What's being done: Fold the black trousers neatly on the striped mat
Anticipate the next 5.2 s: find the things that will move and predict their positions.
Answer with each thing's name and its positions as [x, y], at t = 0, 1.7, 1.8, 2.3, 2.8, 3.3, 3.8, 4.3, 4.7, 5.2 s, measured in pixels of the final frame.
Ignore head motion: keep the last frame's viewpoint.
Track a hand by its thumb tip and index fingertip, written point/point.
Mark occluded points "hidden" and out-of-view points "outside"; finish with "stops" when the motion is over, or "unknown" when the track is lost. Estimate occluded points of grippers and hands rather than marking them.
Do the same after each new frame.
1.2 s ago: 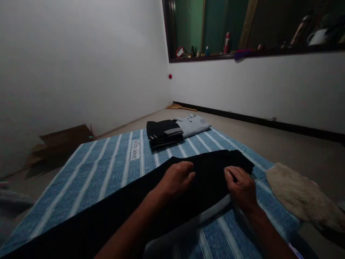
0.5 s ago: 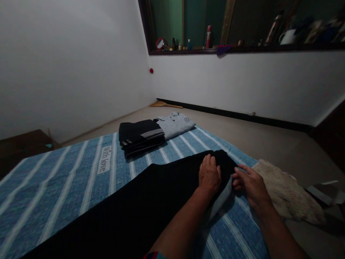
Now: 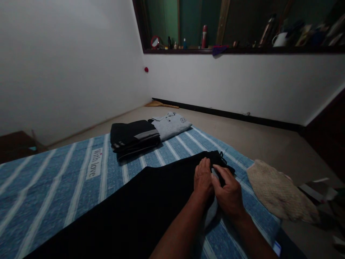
black trousers with grey stripe: [137, 214] [138, 213] [138, 214] [140, 216] [134, 220] [132, 217] [131, 225] stops
left hand: [210, 173]/[210, 160] [209, 164]/[211, 167] [209, 165]/[210, 164] [227, 178]/[216, 161] [224, 176]/[220, 163] [233, 186]/[219, 159] [232, 187]/[213, 159] [232, 190]/[211, 160] [232, 191]/[210, 160] [216, 182]/[199, 162]
right hand: [214, 175]/[211, 165] [218, 147]/[213, 152] [216, 150]/[214, 153] [225, 159]/[226, 154] [229, 166]/[229, 160] [229, 161]/[228, 157] [212, 163]/[205, 161] [212, 166]/[207, 159] [212, 167]/[207, 160] [211, 169]/[207, 162]

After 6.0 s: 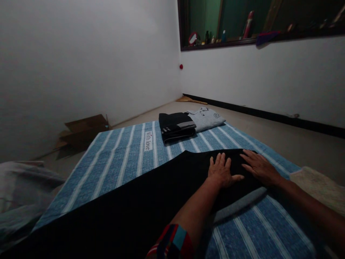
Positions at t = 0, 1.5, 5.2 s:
black trousers with grey stripe: [166, 193] [166, 193] [194, 186]
right hand: [243, 165]/[240, 156] [218, 173]/[219, 160] [225, 169]/[223, 164]

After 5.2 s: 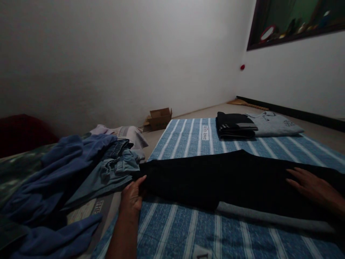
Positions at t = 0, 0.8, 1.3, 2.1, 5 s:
black trousers with grey stripe: [237, 183] [267, 183] [267, 185] [263, 181] [259, 179]
left hand: [147, 177]/[142, 179] [230, 186]/[237, 188] [236, 195]/[241, 198] [246, 219]/[240, 215] unknown
right hand: [289, 178]/[286, 173] [236, 163]/[232, 174] [228, 174]/[232, 175] [301, 159]/[292, 153] [341, 178]/[340, 181]

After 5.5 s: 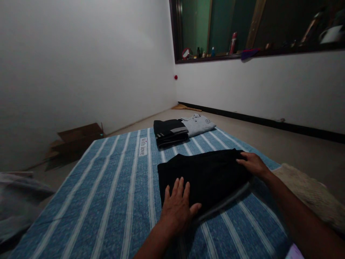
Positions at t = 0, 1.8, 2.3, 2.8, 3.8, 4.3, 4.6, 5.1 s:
black trousers with grey stripe: [201, 181] hidden [210, 185] [210, 185] [167, 197] [170, 194] stops
left hand: [199, 204]/[189, 184] [192, 185]/[185, 173] [167, 186]/[164, 187] [173, 184]/[172, 185] [120, 197]/[116, 198] [179, 197]/[178, 185] [186, 195]/[180, 183] [190, 184]/[177, 174]

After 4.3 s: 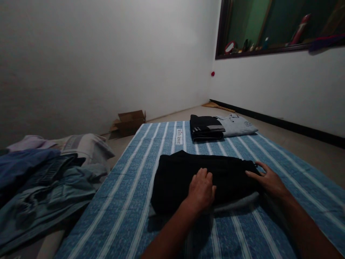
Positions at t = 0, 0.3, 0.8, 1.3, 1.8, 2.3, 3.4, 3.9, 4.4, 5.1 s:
left hand: [214, 186]/[212, 175] [220, 187]/[213, 174] [227, 178]/[211, 166] [231, 176]/[217, 168] [231, 175]/[218, 168] [222, 168]/[214, 164] [234, 176]/[220, 165] [237, 177]/[220, 165] unknown

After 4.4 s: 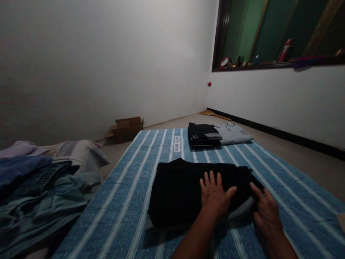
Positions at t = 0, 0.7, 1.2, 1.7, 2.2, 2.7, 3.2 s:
black trousers with grey stripe: [198, 192] [197, 188] [171, 192] [177, 197] [181, 194] [181, 192] [179, 192]
right hand: [250, 182]/[253, 179] [228, 172]/[240, 166] [179, 177]/[174, 169] [170, 188]/[162, 186] [162, 202]/[158, 193] [170, 209]/[162, 200] [207, 212]/[199, 188]

